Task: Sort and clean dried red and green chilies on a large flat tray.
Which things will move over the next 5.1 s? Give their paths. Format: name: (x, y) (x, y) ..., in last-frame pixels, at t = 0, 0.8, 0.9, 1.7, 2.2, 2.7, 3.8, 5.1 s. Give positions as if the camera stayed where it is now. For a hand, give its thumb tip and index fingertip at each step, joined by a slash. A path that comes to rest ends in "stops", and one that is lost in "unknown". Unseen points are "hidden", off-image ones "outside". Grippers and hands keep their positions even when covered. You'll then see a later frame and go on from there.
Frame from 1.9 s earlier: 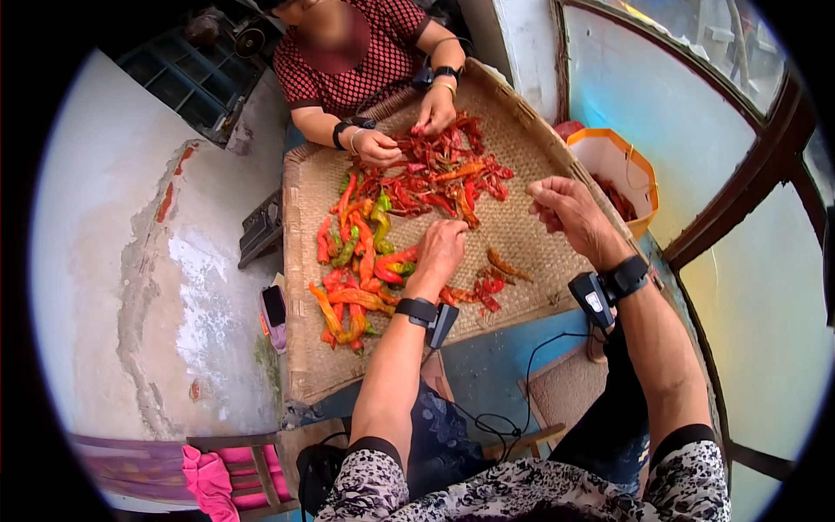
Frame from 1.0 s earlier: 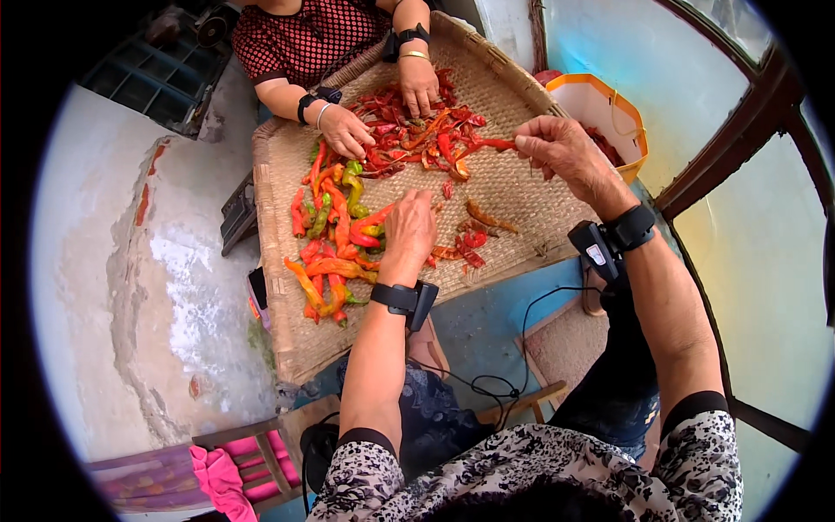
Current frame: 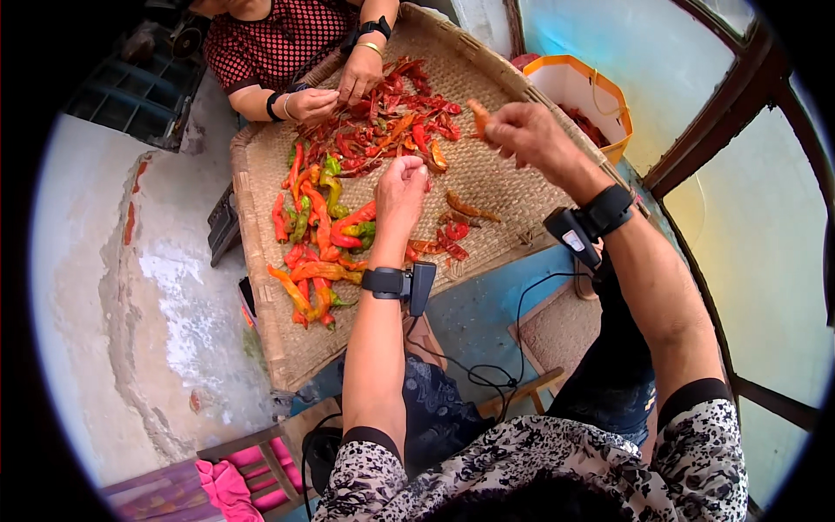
curved brownish-orange chili: (468, 209) (468, 209) (468, 209) (468, 209) (468, 209) (473, 174) hidden hidden
yellow-orange dried chili: (438, 155) (429, 169) (421, 167) (470, 155) hidden hidden hidden hidden
small brown chili: hidden (461, 217) (461, 217) (461, 217) (461, 217) (461, 217) (452, 194) hidden
left hand: (428, 169)/(421, 157) (431, 192)/(430, 186) (424, 190)/(419, 181) (447, 182)/(444, 170) (415, 193)/(425, 172) (422, 189)/(420, 183) (416, 186)/(412, 183) (436, 207)/(443, 192)
right hand: (495, 123)/(498, 135) (523, 159)/(522, 155) (514, 153)/(511, 150) (464, 161)/(471, 170) (526, 108)/(522, 107) (498, 174)/(496, 168) (468, 201)/(475, 196) (527, 91)/(523, 101)

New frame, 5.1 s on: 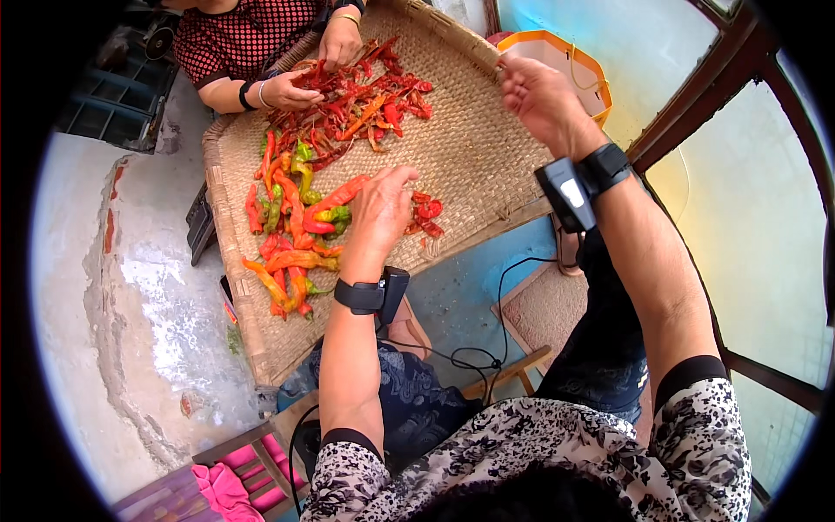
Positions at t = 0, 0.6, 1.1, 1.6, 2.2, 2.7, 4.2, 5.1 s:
small red chili piece: hidden (409, 173) (505, 61) hidden hidden hidden hidden hidden
round red chili: (432, 207) (432, 207) (432, 207) (432, 207) (432, 207) (432, 207) (551, 64) hidden
small dark red chili: (431, 228) (431, 228) (431, 228) (434, 194) (438, 152) hidden hidden hidden
short dried red chili: hidden hidden (378, 229) (404, 221) (390, 197) (405, 192) hidden hidden
wrinkled orange chili: hidden hidden (429, 215) (429, 215) (429, 215) (429, 215) (429, 215) (410, 214)
thin orange-red chili: hidden hidden hidden hidden (414, 226) (414, 226) (414, 226) (399, 216)
left hand: (404, 190)/(410, 174) (413, 178)/(409, 167) (361, 206)/(360, 187) (399, 228)/(399, 215) (388, 200)/(394, 186) (395, 194)/(406, 176) (406, 208)/(410, 196) (388, 206)/(391, 197)
right hand: (492, 66)/(489, 76) (417, 193)/(417, 182) (501, 72)/(495, 81) (437, 195)/(434, 186) (457, 144)/(463, 145) (458, 116)/(457, 122) (551, 56)/(535, 62) (431, 219)/(432, 206)

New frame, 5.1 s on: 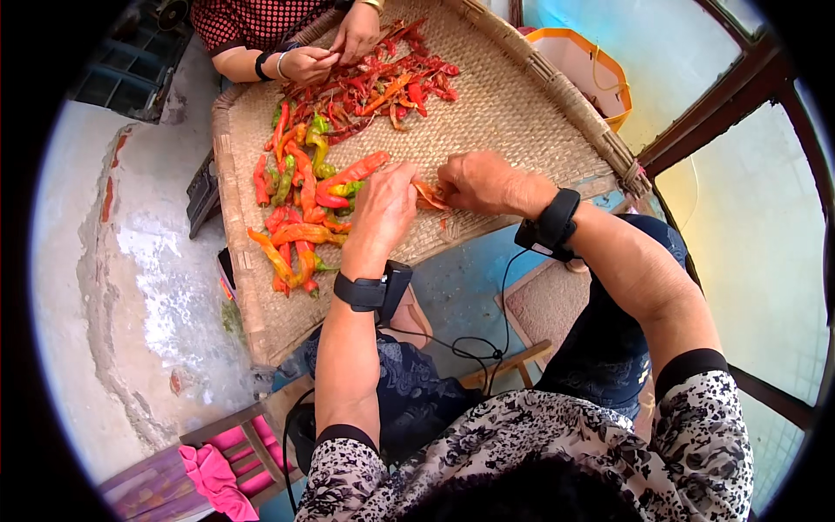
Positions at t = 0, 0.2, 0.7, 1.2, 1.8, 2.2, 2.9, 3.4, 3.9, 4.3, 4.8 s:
wrinkled orange chili: (432, 193) (444, 161) hidden hidden hidden hidden hidden hidden hidden hidden hidden
thin orange-red chili: (423, 193) (412, 174) (441, 171) (439, 160) hidden hidden hidden hidden hidden hidden hidden
bunch of dried red chilies: (399, 89) (399, 89) (399, 89) (399, 89) (399, 89) (401, 80) (458, 116) (438, 130) (425, 149) stops
left hand: (408, 184)/(412, 175) (389, 176)/(391, 166) (418, 175)/(416, 171) (432, 174)/(426, 168) (392, 160)/(383, 141) (391, 99)/(355, 82) (448, 130)/(432, 109) (431, 174)/(422, 149) (410, 183)/(411, 168) (411, 153)/(413, 139) (422, 147)/(428, 126)
right hand: (450, 201)/(452, 189) (468, 178)/(471, 170) (550, 55)/(540, 61) (455, 168)/(460, 169) (519, 61)/(515, 74) (520, 69)/(514, 81) (518, 71)/(516, 92) (460, 122)/(459, 118) (456, 126)/(444, 121) (480, 90)/(471, 74) (479, 82)/(476, 72)

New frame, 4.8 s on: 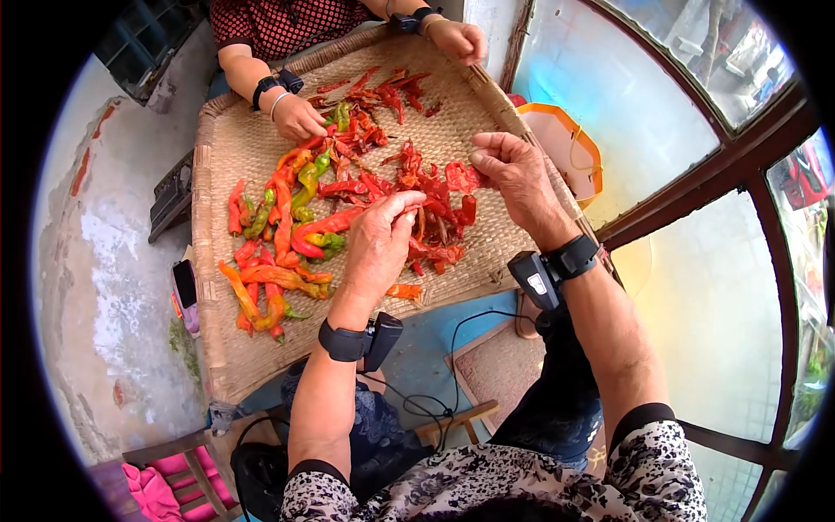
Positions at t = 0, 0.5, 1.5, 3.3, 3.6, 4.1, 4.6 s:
broad flat red chili: (462, 176) (404, 186) (435, 154) hidden hidden hidden hidden
long curved red chili: hidden hidden hidden (401, 176) (418, 181) (486, 130) hidden
left hand: (410, 211)/(419, 191) (411, 195)/(405, 204) (422, 209)/(418, 207) (375, 185)/(376, 168) (388, 193)/(390, 174) (420, 217)/(417, 201) (409, 235)/(408, 231)
right hand: (474, 155)/(472, 144) (430, 193)/(426, 176) (447, 164)/(444, 167) (552, 122)/(541, 126) (439, 179)/(435, 178) (518, 126)/(509, 128) (503, 127)/(497, 133)

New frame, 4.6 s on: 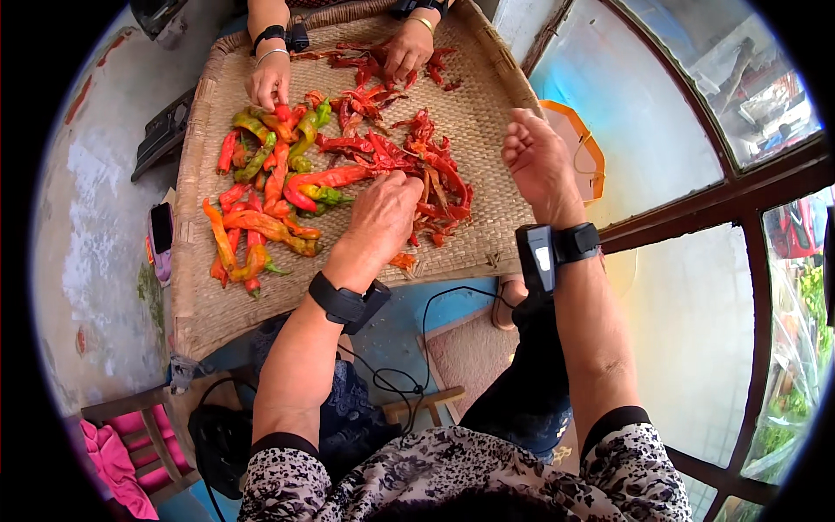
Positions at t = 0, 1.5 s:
left hand: (409, 202)/(409, 198) (387, 176)/(382, 172)
right hand: (526, 114)/(518, 118) (454, 330)/(455, 328)

